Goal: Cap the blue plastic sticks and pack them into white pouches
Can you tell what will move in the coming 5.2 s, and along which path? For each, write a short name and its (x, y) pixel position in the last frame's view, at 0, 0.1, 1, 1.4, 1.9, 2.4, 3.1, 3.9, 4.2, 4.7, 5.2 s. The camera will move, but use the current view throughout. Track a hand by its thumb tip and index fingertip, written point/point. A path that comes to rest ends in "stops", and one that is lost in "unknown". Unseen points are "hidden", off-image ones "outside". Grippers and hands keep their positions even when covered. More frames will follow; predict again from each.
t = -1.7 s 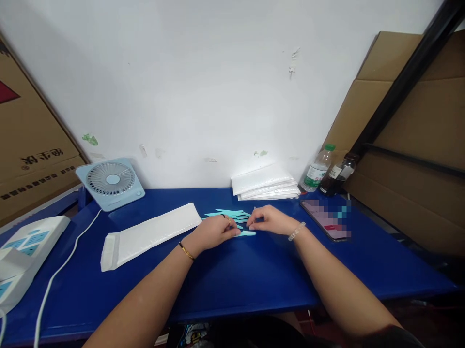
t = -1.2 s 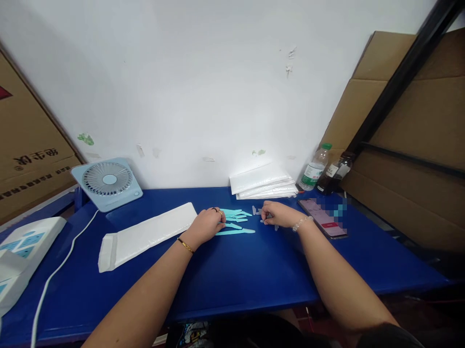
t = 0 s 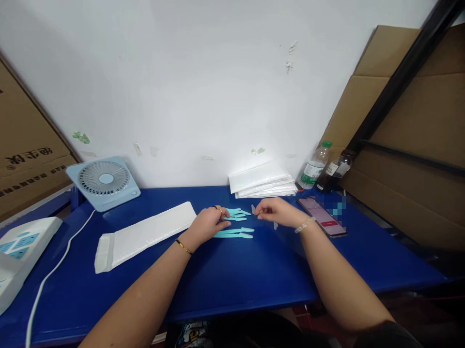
left hand: (230, 224)/(228, 221) (224, 220)/(224, 218) (227, 214)/(225, 219) (228, 214)/(225, 219) (223, 218)/(226, 216) (225, 222)/(223, 224) (229, 211)/(230, 222) (231, 213)/(230, 225) (233, 216)/(232, 228) (226, 218)/(225, 216) (220, 213)/(218, 216)
right hand: (260, 218)/(256, 217) (272, 215)/(267, 214) (253, 219)/(254, 219) (252, 220)/(252, 221) (270, 214)/(269, 214) (263, 224)/(263, 223) (257, 200)/(253, 197) (255, 200)/(257, 204) (244, 211)/(247, 215) (267, 212)/(265, 211) (265, 215)/(264, 215)

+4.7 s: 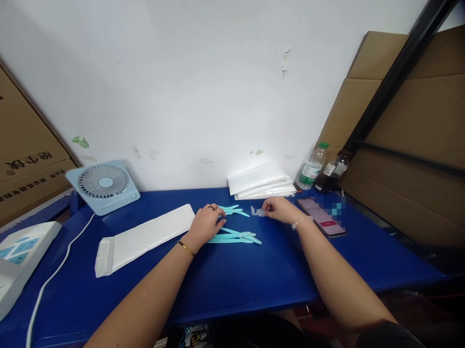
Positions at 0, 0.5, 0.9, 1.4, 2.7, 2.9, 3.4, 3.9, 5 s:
bunch of blue plastic sticks: (234, 228) (232, 228) (232, 228) (233, 229) (234, 238) stops
left hand: (226, 220)/(225, 218) (220, 215)/(218, 218) (231, 219)/(231, 228) (231, 218)/(231, 228) (221, 210)/(221, 216) (222, 211)/(221, 216) (221, 209)/(221, 214) (222, 209)/(222, 214) (220, 218)/(217, 221)
right hand: (267, 213)/(264, 212) (265, 217)/(264, 216) (258, 203)/(256, 203) (252, 212)/(247, 210) (254, 214)/(252, 214) (252, 210)/(248, 210) (253, 199)/(254, 203) (251, 200)/(251, 203) (259, 215)/(252, 212)

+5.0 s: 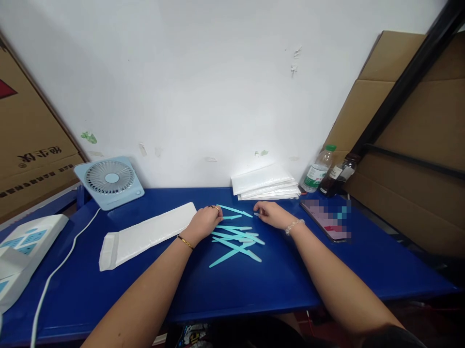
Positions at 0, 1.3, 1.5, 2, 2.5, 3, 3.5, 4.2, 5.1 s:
bunch of blue plastic sticks: (236, 239) (236, 239) (236, 239) (236, 239) (236, 239) (236, 239) (236, 239) (233, 234) (247, 215)
left hand: (222, 218)/(220, 220) (228, 217)/(228, 216) (223, 212)/(227, 204) (218, 215)/(220, 220) (215, 206)/(215, 209) (215, 206)/(215, 209) (226, 218)/(224, 214) (231, 239)/(230, 233) (253, 238)/(256, 224)
right hand: (262, 215)/(255, 213) (263, 201)/(261, 202) (267, 207)/(262, 203) (260, 205)/(259, 206) (260, 202)/(262, 202) (260, 203)/(261, 202) (253, 212)/(253, 212) (241, 238)/(235, 232) (230, 219)/(224, 217)

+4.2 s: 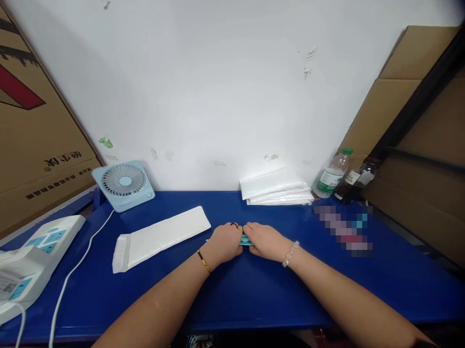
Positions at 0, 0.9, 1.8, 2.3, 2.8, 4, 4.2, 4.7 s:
white padded pouch: (161, 238) (161, 238) (210, 225) (246, 286) (258, 261) (300, 282) (278, 317) (242, 274)
bunch of blue plastic sticks: (243, 240) (259, 222) (289, 246) (311, 263) (402, 259) hidden hidden hidden
left hand: (241, 245)/(240, 239) (265, 246)/(268, 231) (198, 215)/(198, 212) (266, 319)/(236, 235) (271, 265)/(262, 231) (309, 305)/(293, 236) (272, 315)/(287, 313) (247, 327)/(250, 314)
right hand: (251, 245)/(246, 238) (242, 226)/(235, 224) unknown

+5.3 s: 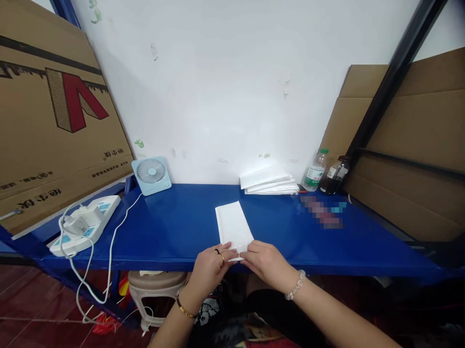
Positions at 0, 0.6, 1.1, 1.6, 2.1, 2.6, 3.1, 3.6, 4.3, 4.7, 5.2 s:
white padded pouch: (234, 228) (209, 179) (214, 187) stops
white padded pouch: hidden (260, 175) (261, 178) (242, 191) (233, 209) (228, 192) (207, 184) (178, 211) (182, 213) stops
bunch of blue plastic sticks: hidden hidden hidden hidden hidden (253, 214) (244, 212) (241, 218) (246, 225) stops
left hand: (234, 260)/(240, 256) (223, 260)/(228, 251) (226, 257)/(231, 251) (227, 213)/(212, 204) (215, 189)/(207, 186) (218, 167)/(208, 162) (192, 155)/(188, 154) (218, 209)/(210, 187) (238, 212)/(239, 214) (235, 203)/(234, 203) (244, 210)/(241, 210)
right hand: (242, 260)/(244, 263) (229, 174)/(228, 177) (250, 188)/(251, 178) (234, 192)/(231, 187) (257, 226)/(246, 199) (252, 230)/(241, 200) (245, 220)/(243, 210) (248, 227)/(241, 214) (254, 212)/(256, 211) (263, 205)/(264, 205) (249, 209)/(249, 211)

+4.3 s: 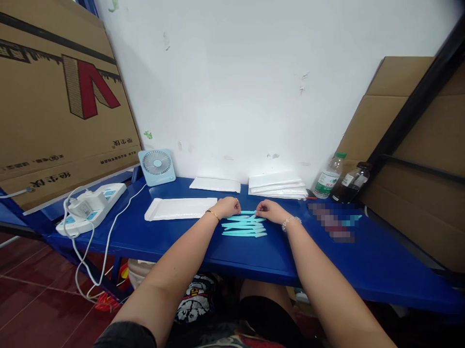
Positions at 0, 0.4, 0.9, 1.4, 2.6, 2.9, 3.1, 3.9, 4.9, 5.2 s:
bunch of blue plastic sticks: (243, 225) (243, 225) (243, 225) (243, 225) (243, 225) (243, 225) (243, 225) (243, 225) (247, 221) (248, 217)
left hand: (238, 213)/(238, 214) (235, 203)/(234, 202) (244, 211)/(241, 211) (242, 202)/(241, 199) (244, 211)/(242, 214) (243, 205)/(243, 207) (237, 203)/(237, 206) (242, 206)/(240, 209) (247, 214)/(243, 215) (246, 208)/(244, 211)
right hand: (255, 214)/(257, 213) (266, 208)/(267, 208) (250, 211)/(250, 213) (255, 210)/(253, 207) (257, 215)/(259, 214) (259, 209)/(260, 209) (264, 207)/(266, 207) (257, 210)/(260, 210) (253, 225)/(255, 222) (257, 213)/(257, 212)

